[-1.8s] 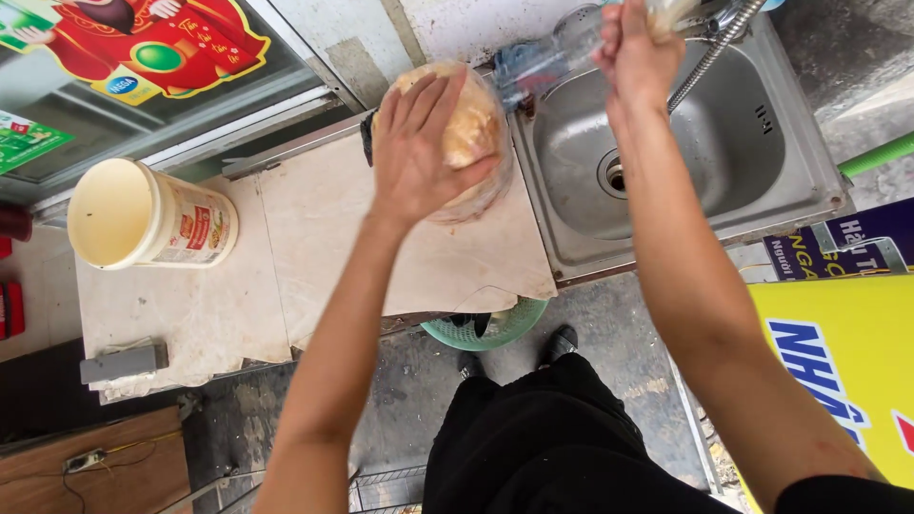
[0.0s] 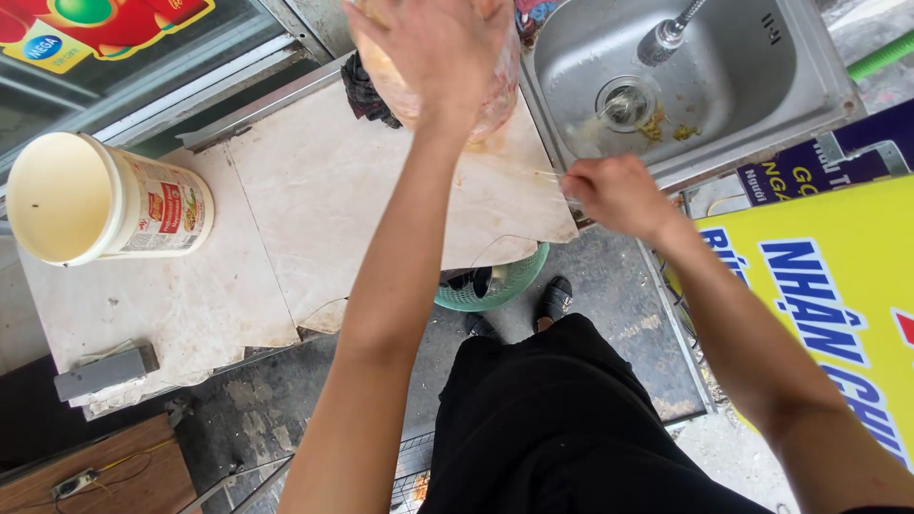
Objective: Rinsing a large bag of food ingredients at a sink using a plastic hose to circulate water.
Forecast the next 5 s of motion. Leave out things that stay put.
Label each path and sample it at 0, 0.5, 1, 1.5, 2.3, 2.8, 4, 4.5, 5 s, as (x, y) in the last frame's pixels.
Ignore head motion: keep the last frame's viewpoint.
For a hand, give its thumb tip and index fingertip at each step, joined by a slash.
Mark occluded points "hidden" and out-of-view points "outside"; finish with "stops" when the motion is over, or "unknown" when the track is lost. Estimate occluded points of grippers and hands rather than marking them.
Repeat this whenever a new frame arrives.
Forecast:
large plastic-wrapped meat cone: (446, 71) (434, 106) (434, 106) (453, 72) (474, 71) (485, 38) (443, 19) (460, 56) (443, 129)
clear plastic wrap: (568, 168) (559, 193) (540, 130) (609, 12) (707, 37) (613, 86) (556, 104) (595, 154) (560, 172)
left hand: (514, 6)/outside (527, 206)/(525, 165) (534, 150)/(537, 140) (548, 91)/(425, 2) (429, 160)/(422, 22) (530, 128)/outside (432, 25)/outside (508, 35)/outside (521, 128)/(534, 90)
right hand: (565, 183)/(568, 186) (593, 191)/(586, 185) (508, 182)/(507, 141) outside (860, 0)/(829, 5) (607, 61)/(604, 50) (515, 98)/(518, 83) (523, 176)/(536, 192) (585, 186)/(617, 214)

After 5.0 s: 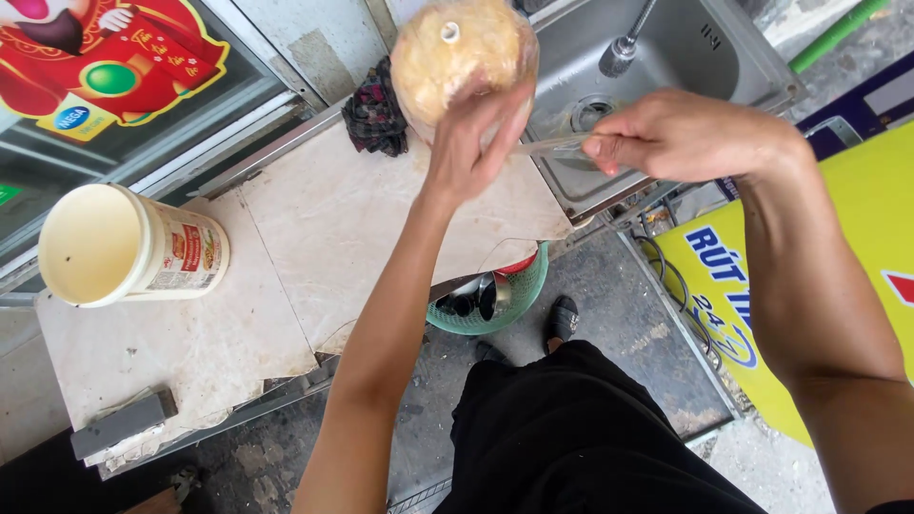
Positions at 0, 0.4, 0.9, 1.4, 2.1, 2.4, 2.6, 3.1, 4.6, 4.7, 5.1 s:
large plastic-wrapped meat cone: (463, 69) (463, 69) (463, 69) (463, 69) (489, 28) (480, 29) (458, 19) (443, 40) hidden (472, 63) (475, 88)
clear plastic wrap: (557, 146) (545, 89) outside outside (603, 17) (656, 67) (641, 99) (541, 132) (601, 119) (601, 121) (572, 157)
left hand: (518, 113)/(525, 81) (496, 144)/(495, 155) (559, 46)/(550, 37) (505, 8)/(497, 16) (504, 89)/(470, 5) (474, 98)/(458, 12) (433, 67)/outside (420, 2)/outside unknown
right hand: (582, 151)/(613, 177) (590, 78)/(582, 91) (504, 78)/(489, 56) outside outside/(599, 9) (721, 19)/(705, 36) (686, 71)/(681, 72) (459, 196)/(452, 183) (516, 170)/(511, 176) (521, 178)/(519, 187) (587, 185)/(574, 191)

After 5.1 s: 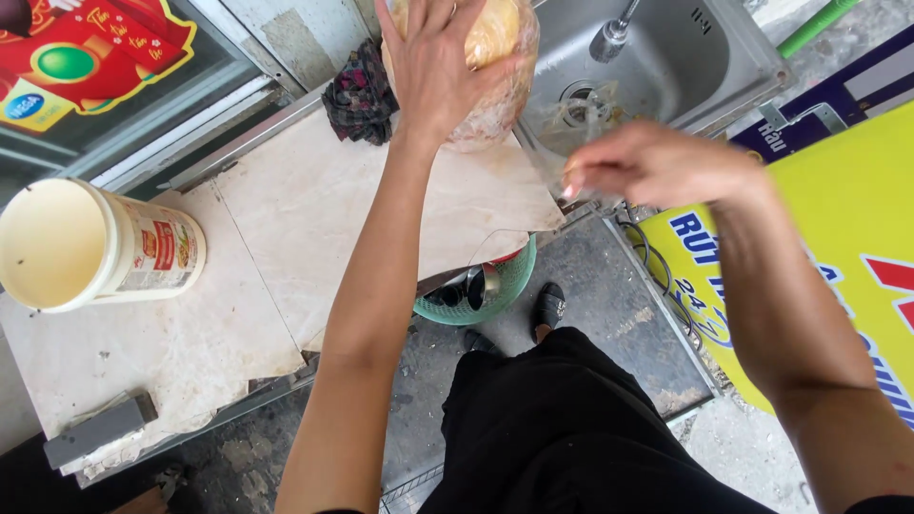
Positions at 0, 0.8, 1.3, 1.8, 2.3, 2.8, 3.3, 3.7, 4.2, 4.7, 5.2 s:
large plastic-wrapped meat cone: (468, 69) (443, 63) (471, 50) (461, 51) (469, 50) (439, 44) (466, 68) (473, 68) (471, 55) (468, 44) (468, 44)
clear plastic wrap: (571, 143) outside outside outside (622, 100) (574, 87) (579, 131) (596, 127) (594, 122) outside outside
left hand: (518, 52)/outside outside (530, 37)/outside (453, 93)/outside (485, 75)/outside (430, 29)/outside (478, 32)/outside (528, 32)/outside (523, 39)/outside (517, 60)/(509, 82) outside
right hand: (587, 173)/(573, 179) (493, 94)/(489, 69) outside outside (646, 62)/(663, 62) (520, 87)/(514, 83) (530, 172)/(553, 187) (531, 183)/(555, 187) (648, 132)/(683, 139) (659, 9)/outside outside

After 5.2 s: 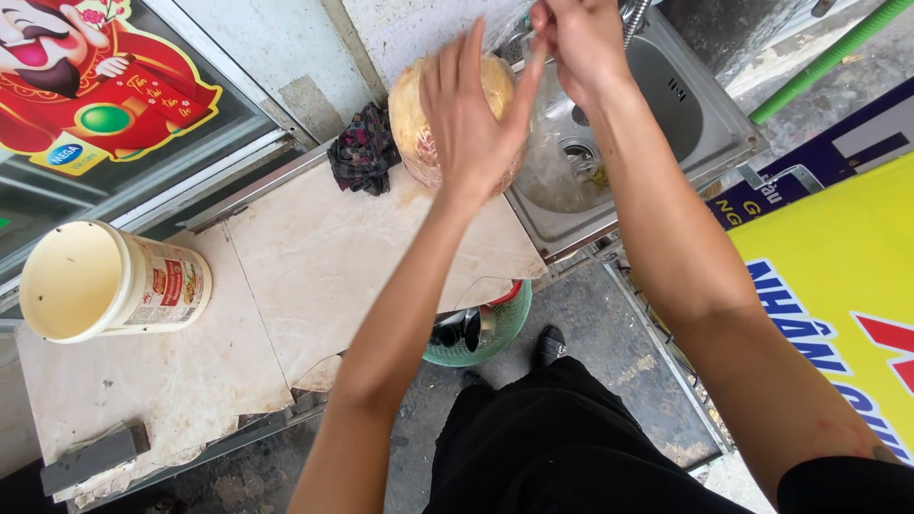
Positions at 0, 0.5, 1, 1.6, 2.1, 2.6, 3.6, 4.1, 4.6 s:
large plastic-wrapped meat cone: (454, 123) (443, 138) (448, 140) (454, 135) (437, 132) (425, 145) (408, 184) (439, 163) (419, 155)
clear plastic wrap: (536, 71) (578, 70) (609, 141) (571, 163) (573, 162) (567, 156) (556, 149) (580, 162) (567, 166)
left hand: (533, 71)/(492, 29) (432, 189)/(438, 114) (507, 225)/(492, 153) (509, 187)/(482, 114) (453, 178)/(421, 86) (419, 211)/(406, 113) (326, 223)/(350, 183) (469, 224)/(455, 143) (427, 226)/(411, 146)
right hand: outside/(540, 6) (653, 1)/(656, 12) (692, 84)/(679, 91) (543, 206)/(540, 199) (599, 165)/(623, 157) (499, 176)/(498, 177) (562, 136)/(561, 138) (636, 134)/(640, 139) (554, 191)/(557, 161)

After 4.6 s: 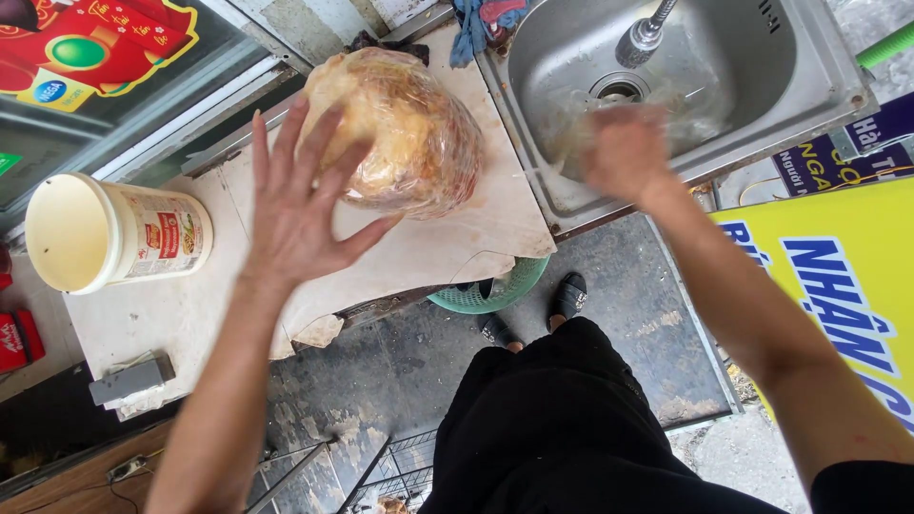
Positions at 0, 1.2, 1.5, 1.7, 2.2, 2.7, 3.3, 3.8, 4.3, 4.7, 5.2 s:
large plastic-wrapped meat cone: (393, 133) (343, 144) (339, 140) (341, 140) (336, 140) (345, 133) (332, 148) (331, 147) (331, 168) (324, 159) (327, 160)
clear plastic wrap: (593, 136) (591, 99) (629, 131) (611, 138) (494, 171) (516, 179) (592, 94) (419, 142) (520, 163) (577, 120) (592, 107)
left hand: (402, 220)/(375, 130) (318, 161)/(263, 107) (421, 141)/(298, 99) (409, 145)/(316, 96) (252, 202)/(238, 140) (353, 133)/(306, 92) (287, 203)/(269, 129) (399, 160)/(312, 82) (310, 253)/(322, 184) (229, 188)/(246, 165) (388, 215)/(357, 144)
right hand: (577, 158)/(588, 118) (675, 77)/(686, 61) (474, 120)/(483, 58) (410, 112)/(428, 106) (515, 172)/(537, 185) (551, 206)/(572, 211) (652, 67)/(669, 80) (398, 158)/(410, 131) (550, 176)/(559, 191) (642, 113)/(650, 128) (670, 83)/(686, 107)

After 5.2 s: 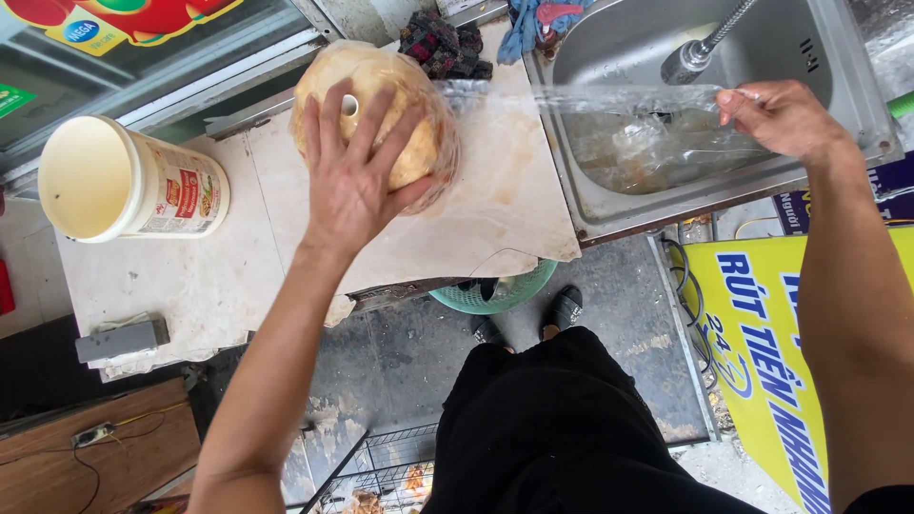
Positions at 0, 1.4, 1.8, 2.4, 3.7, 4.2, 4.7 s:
large plastic-wrapped meat cone: (377, 126) (367, 143) (350, 142) (382, 115) (367, 125) (397, 116) (400, 113)
clear plastic wrap: (628, 114) (536, 167) (613, 123) (664, 123) (627, 129) (642, 136) (660, 127)
left hand: (432, 189)/(417, 111) (394, 202)/(374, 138) (284, 199)/(274, 150) (447, 152)/(367, 72) (284, 156)/(184, 62) (434, 141)/(372, 60) (408, 166)/(388, 75)
right hand: (715, 97)/(724, 124) (567, 171)/(582, 176) (683, 123)/(688, 128) (794, 75)/(815, 88) (668, 129)/(673, 137) (705, 103)/(720, 122) (744, 83)/(758, 91)

